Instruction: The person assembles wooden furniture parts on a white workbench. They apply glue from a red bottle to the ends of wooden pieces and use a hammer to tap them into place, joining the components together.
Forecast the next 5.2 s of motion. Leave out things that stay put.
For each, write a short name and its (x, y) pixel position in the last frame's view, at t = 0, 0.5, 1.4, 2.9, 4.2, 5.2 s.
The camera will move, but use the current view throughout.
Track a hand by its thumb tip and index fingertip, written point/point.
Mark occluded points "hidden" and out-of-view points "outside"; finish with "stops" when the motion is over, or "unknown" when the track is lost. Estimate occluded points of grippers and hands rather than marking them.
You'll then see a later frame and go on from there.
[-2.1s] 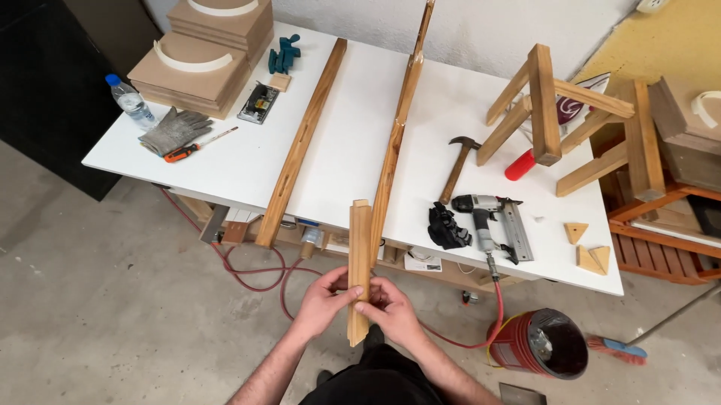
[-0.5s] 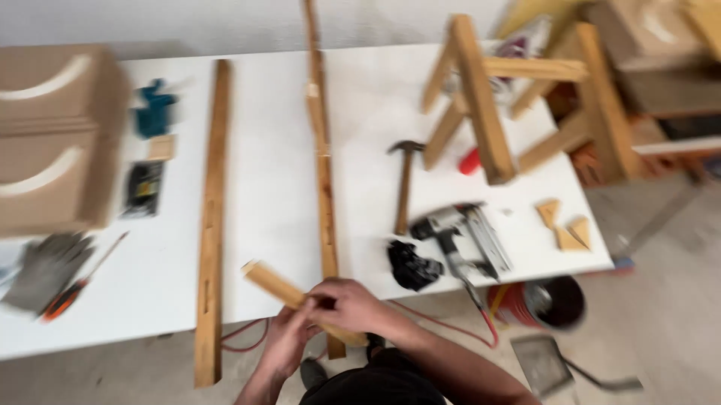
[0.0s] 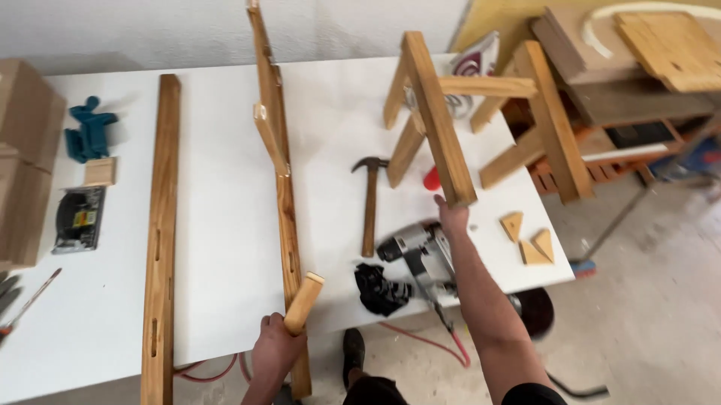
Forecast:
short wooden rail with tenons: (288, 326) (257, 362) (190, 394) (247, 311) (274, 321) (279, 325)
red glue bottle: (434, 179) (449, 185) (440, 328) (382, 261) (353, 272) (353, 255)
left hand: (304, 334)/(284, 332) (267, 361)/(257, 355) (169, 374)/(177, 372) (289, 298)/(273, 281) (311, 312)/(307, 298) (313, 315)/(310, 301)
right hand: (434, 197)/(439, 201) (466, 177)/(467, 176) (444, 327)/(448, 282) (379, 277)/(364, 215) (370, 240)/(354, 233) (368, 215)/(353, 216)

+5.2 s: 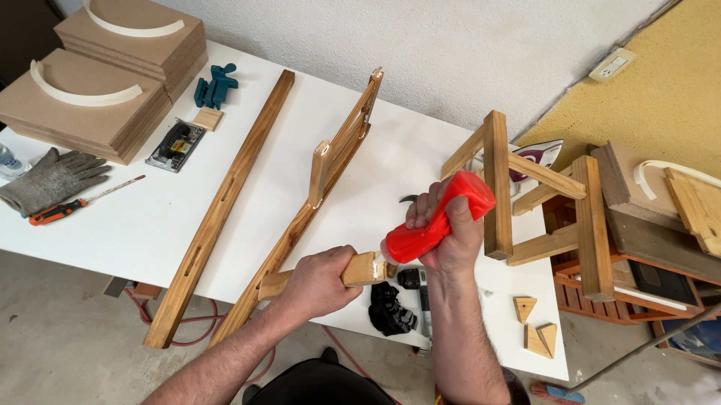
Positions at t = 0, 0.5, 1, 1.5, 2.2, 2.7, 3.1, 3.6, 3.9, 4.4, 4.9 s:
short wooden rail with tenons: (322, 277) (322, 277) (304, 274) (300, 277) (302, 280) (300, 283) (335, 276) (340, 283) (339, 289) (304, 299) (270, 300)
red glue bottle: (437, 222) (442, 217) (436, 224) (430, 221) (433, 226) (431, 221) (461, 228) (443, 233) (440, 227) (444, 198) (428, 212)
left hand: (352, 281)/(354, 269) (350, 284)/(354, 270) (340, 278)/(342, 266) (339, 279)/(341, 270) (342, 283)/(343, 273) (339, 287)/(342, 276) (342, 291)/(341, 279) (349, 296)/(350, 283) (350, 303)/(350, 288) (340, 282)/(335, 282) (314, 254)/(318, 265)
right hand: (460, 198)/(440, 200) (463, 194)/(443, 199) (445, 204)/(436, 206) (430, 202)/(433, 199) (431, 207)/(435, 205) (431, 199)/(434, 198) (502, 222)/(471, 202) (485, 212)/(448, 210) (481, 201)/(445, 203) (466, 173)/(455, 165) (460, 188)/(428, 198)

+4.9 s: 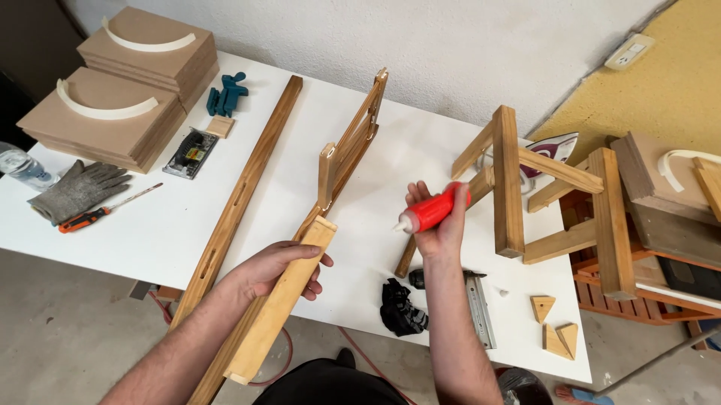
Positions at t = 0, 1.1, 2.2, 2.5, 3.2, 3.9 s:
short wooden rail with tenons: (282, 299) (288, 334) (320, 313) (324, 312) (322, 309) (319, 307)
red glue bottle: (435, 209) (442, 228) (429, 219) (428, 215) (426, 210) (433, 213)
left hand: (322, 253)/(327, 265) (339, 287)/(342, 304) (360, 308)/(363, 305) (364, 309)/(365, 305) (365, 307)/(361, 299) (363, 300)/(360, 294)
right hand: (466, 184)/(435, 195) (454, 223)/(445, 194) (477, 209)/(431, 192) (468, 206)/(427, 197) (470, 186)/(427, 191) (473, 186)/(432, 194)

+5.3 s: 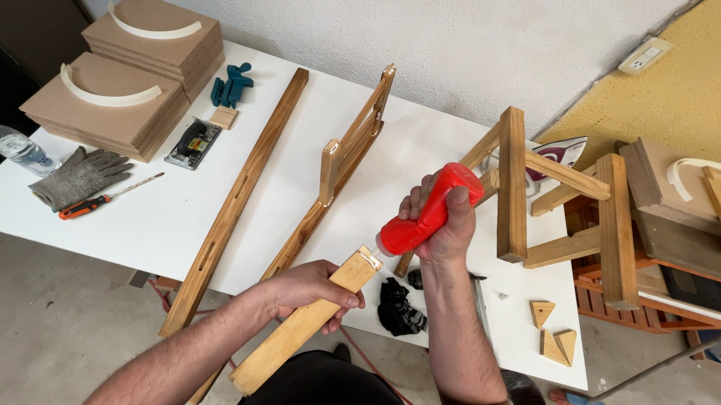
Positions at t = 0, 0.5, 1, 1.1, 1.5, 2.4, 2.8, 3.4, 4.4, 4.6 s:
short wooden rail with tenons: (308, 320) (306, 325) (307, 325) (306, 322) (307, 319) (285, 310) (300, 275) (271, 269) (354, 243) (353, 241)
red glue bottle: (430, 211) (426, 216) (427, 215) (429, 216) (436, 216) (431, 316) (529, 291) (520, 280) stops
left hand: (359, 307)/(355, 304) (357, 313)/(357, 314) (355, 318)/(356, 318) (355, 317)/(357, 316) (357, 315)/(352, 308) (325, 304)/(328, 294) (334, 254)/(328, 261) (270, 207)/(300, 213) (295, 258)/(307, 261) (259, 326)/(238, 300)
right hand: (463, 189)/(432, 200) (457, 196)/(431, 204) (459, 196)/(432, 204) (461, 198)/(434, 206) (471, 188)/(437, 202) (446, 294)/(440, 295) (539, 285)/(527, 283) (528, 292)/(515, 280) (353, 230)/(360, 226) (337, 234)/(352, 225)

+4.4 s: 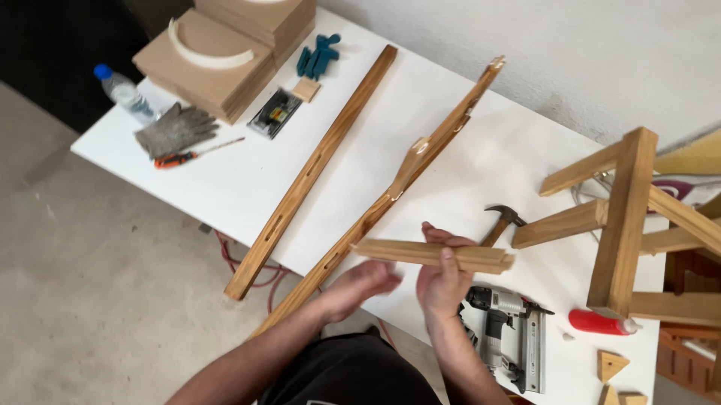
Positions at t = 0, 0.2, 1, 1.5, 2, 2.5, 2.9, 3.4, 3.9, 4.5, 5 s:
short wooden rail with tenons: (434, 255) (430, 250) (334, 225) (332, 225) (328, 227) (334, 228) (328, 232) (328, 232) (328, 232) (334, 243) (333, 237)
claw hammer with wooden handle: (493, 233) (493, 233) (493, 233) (493, 233) (493, 233) (493, 233) (493, 233) (494, 245) (483, 281) (384, 238) (384, 232)
left hand: (371, 258)/(381, 262) (316, 306)/(300, 277) (338, 252)/(327, 253) (333, 250)/(328, 249) (325, 250)/(320, 250) (334, 250)/(328, 245) (333, 251)/(321, 252) (330, 253)/(321, 253) (338, 251)/(322, 257) stops
right hand: (442, 247)/(449, 242) (419, 243)/(436, 237) (317, 228)/(335, 209) (322, 232)/(334, 203) (320, 235)/(330, 207) (322, 242)/(332, 212) (437, 227)/(441, 224) (479, 243)/(490, 247) (456, 273)/(459, 277) (374, 245)/(384, 238) (377, 243)/(389, 241)

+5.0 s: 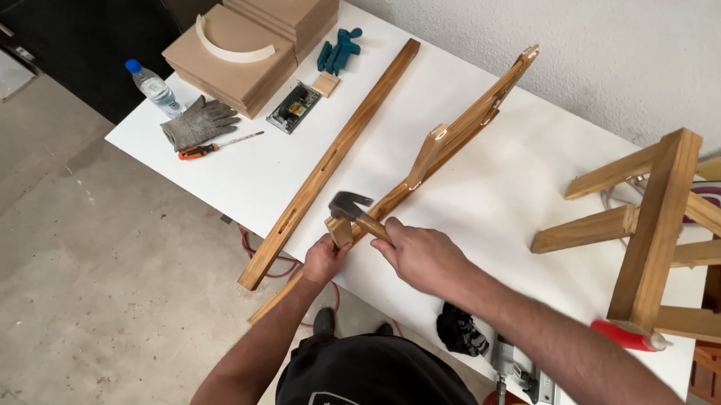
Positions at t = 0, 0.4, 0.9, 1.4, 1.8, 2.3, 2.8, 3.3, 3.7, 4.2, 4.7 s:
claw hammer with wooden handle: (381, 232) (383, 240) (382, 233) (385, 232) (380, 230) (385, 219) (385, 230) (382, 226) (387, 227) (385, 223) (455, 299)
left hand: (353, 248)/(335, 252) (352, 250)/(333, 252) (352, 251)/(333, 250) (362, 237)/(352, 225) (357, 234)/(352, 227) (359, 233)/(355, 232) (361, 232)/(355, 231) (362, 231)/(355, 233) (359, 231)/(354, 229) (363, 226)/(358, 224) (365, 232)/(360, 220)
right hand: (375, 242)/(390, 241) (377, 244)/(388, 237) (374, 243)/(386, 232) (375, 239)/(389, 241) (372, 239)/(388, 241) (377, 235)/(395, 241) (379, 241)/(393, 240) (372, 235)/(389, 228) (379, 241)/(393, 236) (376, 230)/(392, 233) (439, 269)/(435, 286)

